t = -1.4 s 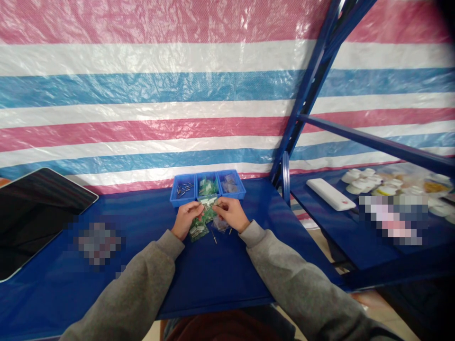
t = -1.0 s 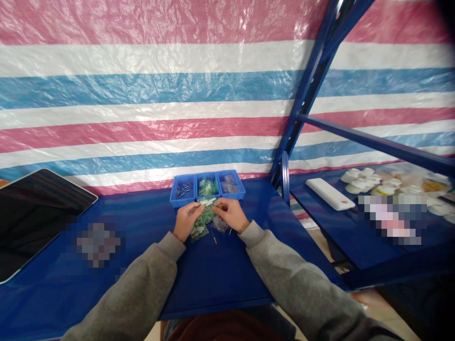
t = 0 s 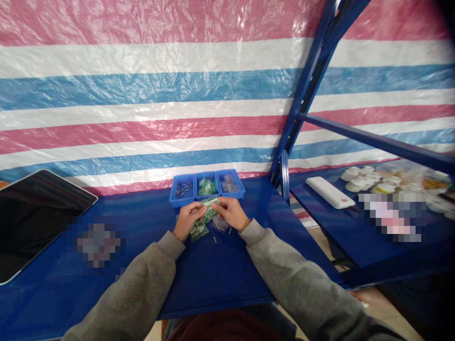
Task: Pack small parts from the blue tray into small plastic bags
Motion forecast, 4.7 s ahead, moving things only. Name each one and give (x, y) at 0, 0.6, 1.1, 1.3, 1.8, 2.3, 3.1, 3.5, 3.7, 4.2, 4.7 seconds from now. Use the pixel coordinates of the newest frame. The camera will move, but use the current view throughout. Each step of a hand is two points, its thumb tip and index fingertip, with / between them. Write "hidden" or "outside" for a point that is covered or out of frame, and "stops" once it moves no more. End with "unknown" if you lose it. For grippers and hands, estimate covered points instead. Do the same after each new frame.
small plastic bag of green parts: (208, 207) (208, 207) (208, 210) (210, 208) (225, 180) stops
small metal screw: hidden hidden hidden hidden hidden (218, 205) (208, 207) stops
left hand: (207, 209)/(206, 213) (207, 209)/(206, 208) (205, 209)/(206, 209) (201, 205)/(203, 200) (197, 203)/(198, 200) (200, 206)/(202, 205) (205, 210)/(207, 210) (202, 207)/(203, 214) (202, 208)/(203, 217) (204, 210)/(205, 209) (202, 208)/(203, 211)
right hand: (213, 206)/(217, 213) (211, 208)/(213, 210) (212, 208)/(217, 214) (214, 205)/(220, 212) (229, 189)/(233, 181) (221, 214)/(220, 214) (211, 209)/(210, 209) stops

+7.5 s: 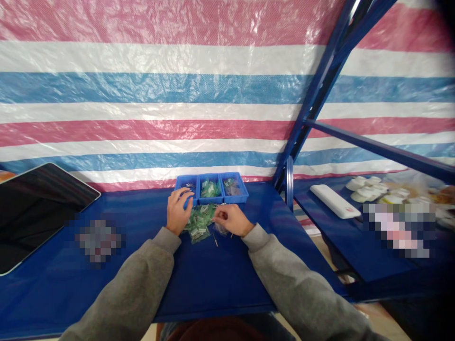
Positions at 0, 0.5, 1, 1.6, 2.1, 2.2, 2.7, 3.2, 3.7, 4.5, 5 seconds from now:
small metal screw: (216, 242) (216, 241) (213, 213) (210, 208) (210, 205) (210, 205) (212, 205) (212, 210) (212, 207) stops
left hand: (192, 199)/(195, 195) (201, 209)/(207, 208) (209, 216)/(211, 214) (205, 211)/(206, 212) (200, 205)/(198, 209) (201, 206)/(199, 209) (206, 211)/(211, 206) (210, 215)/(210, 215) (207, 212)/(208, 208) stops
right hand: (213, 220)/(216, 222) (217, 241)/(219, 241) (215, 213)/(216, 218) (215, 209)/(213, 213) (217, 207)/(215, 215) (216, 207)/(215, 215) (218, 207)/(217, 215) (215, 211)/(212, 212) (219, 207)/(216, 209) (214, 210)/(212, 216) (215, 209)/(218, 219)

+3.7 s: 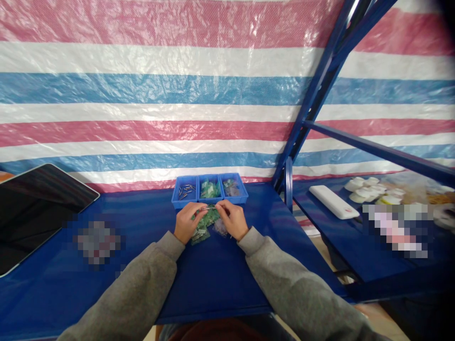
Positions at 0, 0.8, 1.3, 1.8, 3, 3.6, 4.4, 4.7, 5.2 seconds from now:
small clear bag of grey parts: hidden hidden hidden hidden hidden hidden (219, 222) (221, 217) (213, 209)
left hand: (206, 213)/(208, 208) (204, 211)/(206, 210) (204, 211)/(206, 208) (207, 214)/(210, 209) (202, 206)/(203, 205) (189, 197)/(194, 189) (205, 213)/(204, 214) (204, 212)/(205, 213) (209, 213)/(208, 212)
right hand: (218, 207)/(215, 209) (214, 211)/(212, 216) (215, 209)/(218, 219) (217, 207)/(214, 207) (215, 210)/(212, 213) (215, 211)/(213, 214) (214, 231)/(221, 217) (222, 217)/(222, 218) (217, 206)/(216, 206)

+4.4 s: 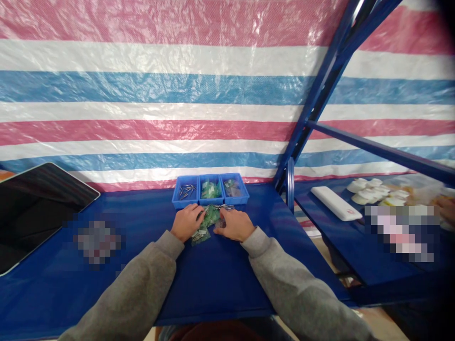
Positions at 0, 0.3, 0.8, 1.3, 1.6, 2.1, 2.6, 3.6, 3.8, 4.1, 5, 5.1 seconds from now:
small clear bag of grey parts: (220, 223) (221, 217) (214, 209) (212, 210) (212, 210) (210, 208) (212, 205) (212, 209) stops
right hand: (215, 231)/(222, 217) (222, 217)/(222, 218) (218, 206)/(217, 206) (212, 214)/(212, 216) (213, 216)/(212, 217) (213, 212)/(216, 218) (214, 212)/(216, 215) (213, 213)/(216, 216) (213, 214)/(215, 215) (211, 216)/(213, 216) (214, 211)/(216, 214) (214, 212)/(215, 214)

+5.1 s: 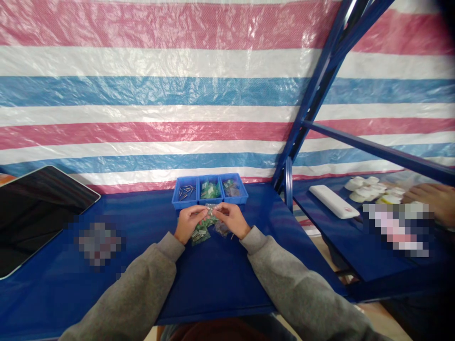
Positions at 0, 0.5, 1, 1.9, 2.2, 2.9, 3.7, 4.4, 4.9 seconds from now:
small plastic bag of green parts: (229, 184) (229, 184) (229, 184) (229, 184) (229, 184) (229, 184) (229, 186) (213, 179) (207, 184)
small clear bag of grey parts: (210, 210) (211, 209) (213, 213) (212, 211) (212, 212) (211, 213) hidden hidden (232, 189)
right hand: (213, 212)/(215, 214) (213, 213)/(215, 217) (214, 214)/(214, 217) (215, 210)/(214, 214) (214, 213)/(214, 215) (213, 212)/(215, 216) (235, 191)/(230, 189) (220, 178)/(216, 176) (227, 212)/(227, 209)

